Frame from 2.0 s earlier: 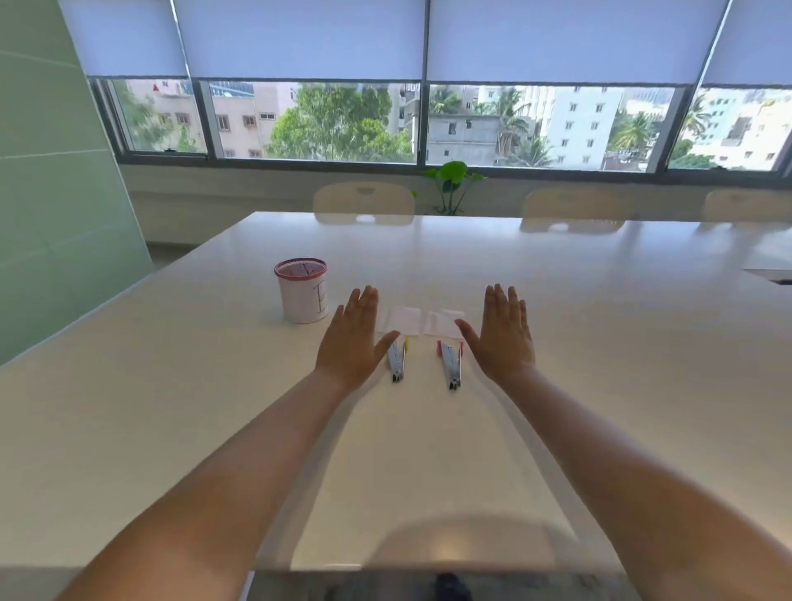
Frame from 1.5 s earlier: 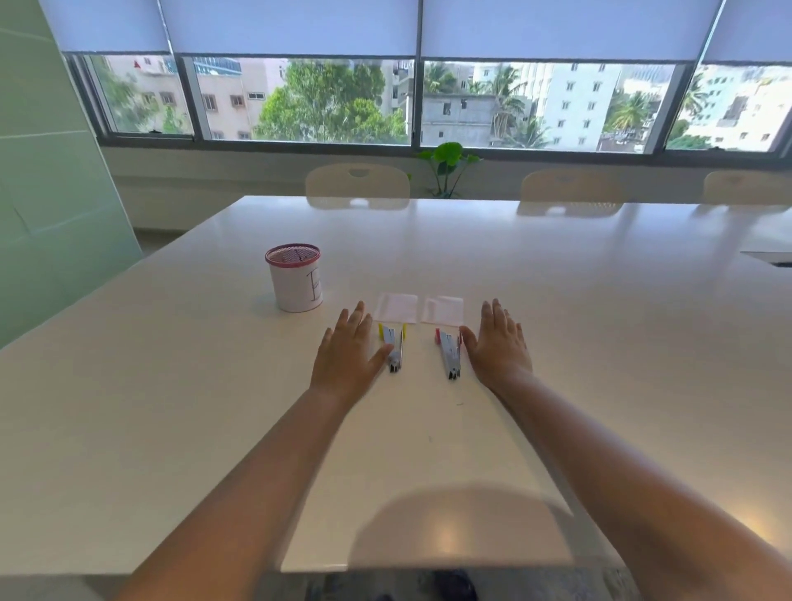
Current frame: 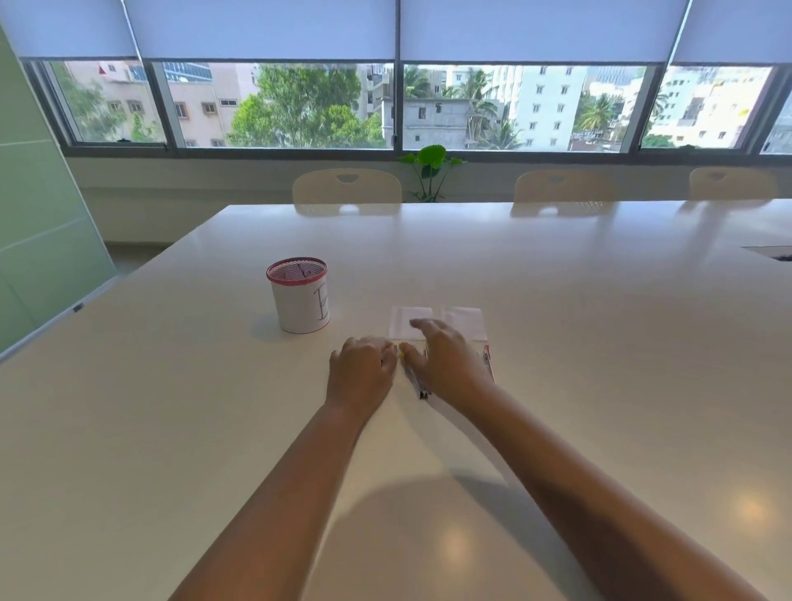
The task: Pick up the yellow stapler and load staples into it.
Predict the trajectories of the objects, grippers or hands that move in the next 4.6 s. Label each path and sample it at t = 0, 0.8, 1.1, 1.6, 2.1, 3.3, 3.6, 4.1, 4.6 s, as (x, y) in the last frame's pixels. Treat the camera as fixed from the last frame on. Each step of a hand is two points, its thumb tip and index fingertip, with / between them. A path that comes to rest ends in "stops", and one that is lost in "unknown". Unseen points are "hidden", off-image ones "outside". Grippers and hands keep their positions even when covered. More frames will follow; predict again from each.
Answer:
yellow stapler: (417, 375) (423, 330) (406, 333) (427, 348) (471, 341) (422, 389) (415, 389) (412, 388) (403, 380)
left hand: (390, 343)/(390, 347) (397, 304)/(370, 295) (392, 315)/(389, 316) (418, 322)/(413, 319) (453, 327)/(440, 323) (420, 326)/(442, 361) (402, 327)/(424, 352) (395, 325)/(421, 346) (388, 325)/(415, 340)
right hand: (403, 340)/(412, 315) (411, 338)/(428, 296) (393, 341)/(407, 301) (427, 313)/(414, 317) (491, 293)/(461, 296) (442, 306)/(427, 314) (421, 324)/(410, 317) (406, 337)/(405, 334) (402, 357)/(404, 355)

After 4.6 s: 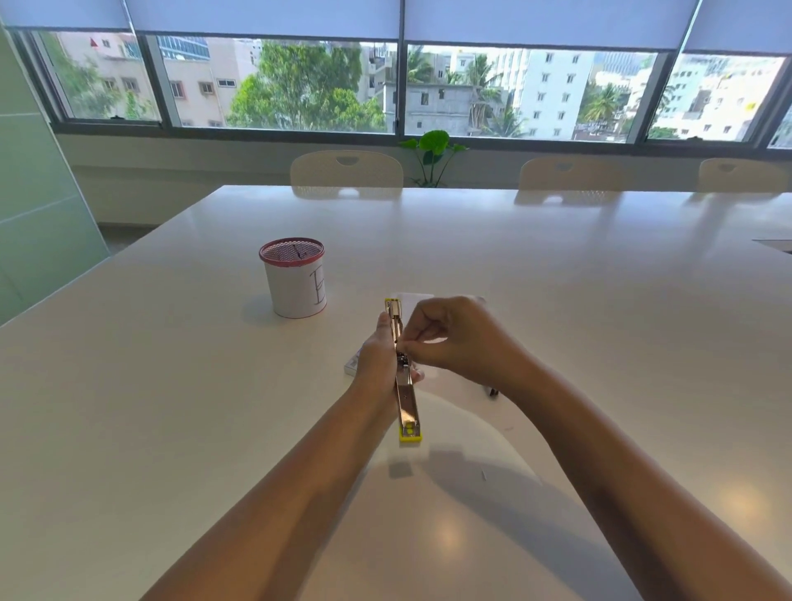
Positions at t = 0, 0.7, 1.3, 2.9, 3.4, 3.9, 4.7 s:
yellow stapler: (403, 371) (413, 373) (413, 376) (425, 385) (430, 396) (422, 389) (414, 385)
small blue and white staple box: (353, 363) (353, 363) (353, 363) (353, 363) (353, 363) (369, 320) (458, 344)
left hand: (388, 311)/(417, 328) (399, 307)/(427, 322) (398, 310)/(426, 330) (423, 317)/(443, 348) (429, 338)/(432, 355) (434, 340)/(442, 357) (440, 321)/(455, 348)
right hand: (403, 346)/(405, 343) (413, 323)/(404, 312) (411, 345)/(412, 340) (333, 245)/(331, 231) unknown

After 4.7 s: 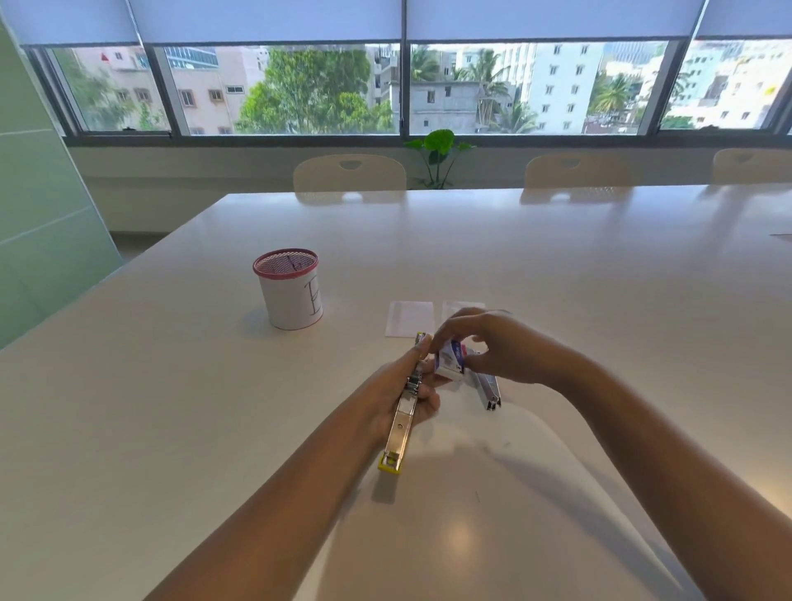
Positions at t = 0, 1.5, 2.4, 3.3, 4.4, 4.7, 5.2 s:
yellow stapler: (407, 400) (399, 385) (400, 391) (394, 392) (403, 397) (399, 398) (335, 361)
small blue and white staple box: (450, 358) (419, 338) (421, 344) (421, 345) (433, 344) (441, 351) (378, 366)
left hand: (432, 334)/(449, 361) (418, 341)/(411, 334) (418, 347)/(417, 340) (413, 342)/(409, 342) (426, 346)/(434, 339) (433, 354)/(436, 351) (336, 300)/(369, 324)
right hand: (453, 361)/(428, 346) (445, 336)/(457, 343) (447, 358)/(442, 356) (466, 366)/(464, 356) (446, 359)/(436, 326) (446, 377)/(430, 337) (376, 381)/(372, 348)

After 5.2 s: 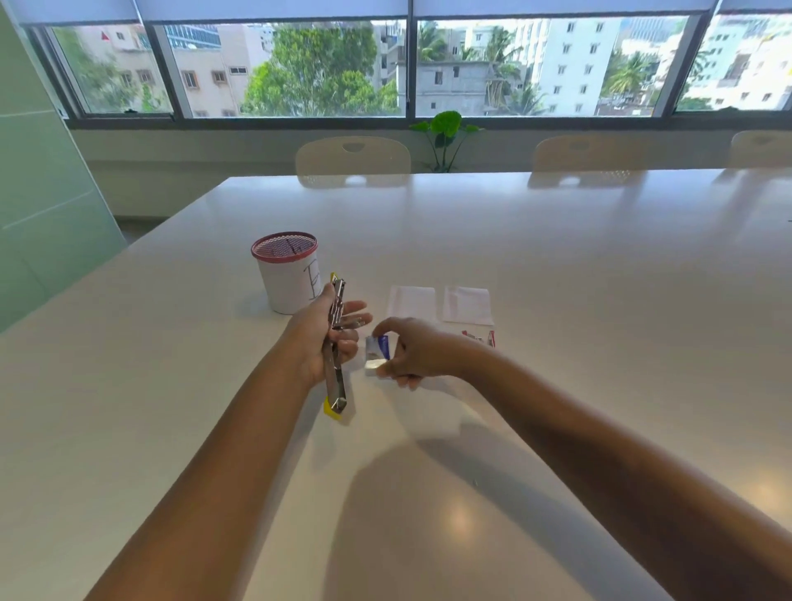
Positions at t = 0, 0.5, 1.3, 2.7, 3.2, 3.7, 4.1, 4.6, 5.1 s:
yellow stapler: (334, 347) (310, 339) (309, 343) (389, 385) (384, 395) (381, 395) (385, 380) (391, 386) (384, 377)
small blue and white staple box: (377, 352) (343, 350) stops
left hand: (335, 284)/(368, 309) (308, 282)/(344, 301) (305, 291)/(339, 311) (413, 347)/(442, 359) (422, 347)/(441, 369) (420, 351)/(430, 367) (409, 340)/(435, 350) (415, 342)/(446, 352) (395, 327)/(423, 341)
right hand: (375, 367)/(372, 334) (344, 369)/(338, 324) (336, 346)/(345, 331) (445, 326)/(437, 318) (415, 352)/(421, 323) (410, 348)/(412, 325) (425, 323)/(411, 323) (449, 319)/(416, 330) (430, 336)/(423, 284)

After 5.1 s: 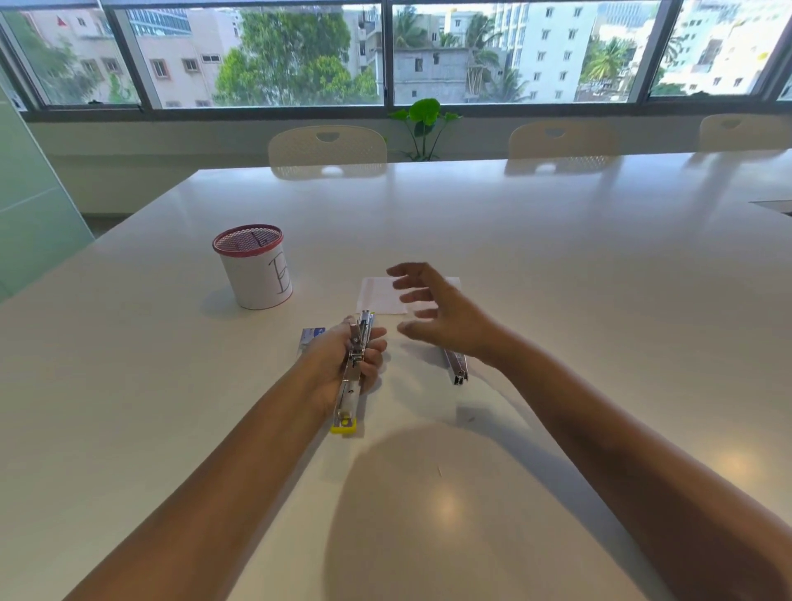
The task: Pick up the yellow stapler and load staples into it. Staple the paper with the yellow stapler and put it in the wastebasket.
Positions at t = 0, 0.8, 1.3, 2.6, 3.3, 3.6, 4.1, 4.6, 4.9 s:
yellow stapler: (354, 369) (379, 375) (391, 336) (379, 344) (377, 367) (386, 365) stops
small white paper: (382, 295) (382, 295) (382, 295) (382, 295) (382, 295) (382, 295) (382, 295) (373, 291) (355, 279)
left hand: (361, 319)/(389, 332) (387, 327)/(413, 333) (373, 327)/(402, 334) (310, 300)/(331, 305) (317, 299)/(330, 305) (313, 291)/(324, 297) (314, 301)/(319, 308) (320, 292)/(333, 302) (357, 289)/(366, 303)
right hand: (395, 327)/(387, 274) (375, 329)/(393, 306) (393, 313)/(411, 285) (375, 358)/(375, 312) (357, 355)/(387, 341) (382, 304)/(382, 286) (390, 302)/(378, 307) (393, 300)/(375, 286) (374, 299)/(364, 283)

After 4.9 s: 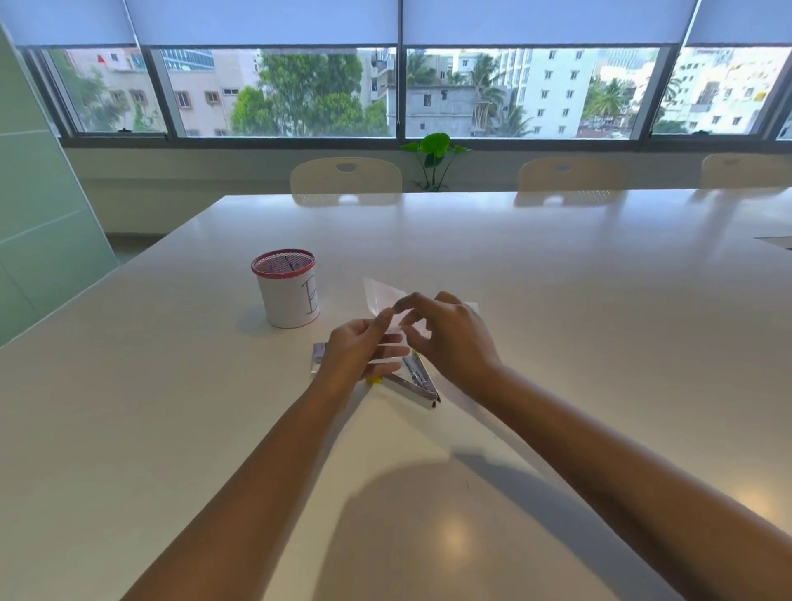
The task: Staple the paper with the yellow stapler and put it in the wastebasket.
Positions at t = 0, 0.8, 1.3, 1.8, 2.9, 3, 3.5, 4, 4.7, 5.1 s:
small white paper: (386, 301) (430, 330) (397, 315) (395, 313) (411, 329) (409, 333) (411, 337) (418, 343) (404, 336) (413, 370)
left hand: (389, 310)/(395, 324) (417, 336)/(416, 337) (387, 327)/(382, 337) (381, 316)/(384, 312) (385, 318)/(391, 318) (385, 319)/(391, 319) (385, 318)/(397, 322) (396, 317)/(404, 328) (381, 311)/(384, 316) (412, 317)/(414, 328)
right hand: (403, 320)/(394, 305) (449, 304)/(456, 300) (422, 317)/(422, 293) (413, 350)/(403, 326) (416, 315)/(423, 299) (413, 322)/(416, 314) (415, 321)/(421, 329) (422, 309)/(427, 323) (413, 322)/(416, 326) (403, 336)/(416, 343)

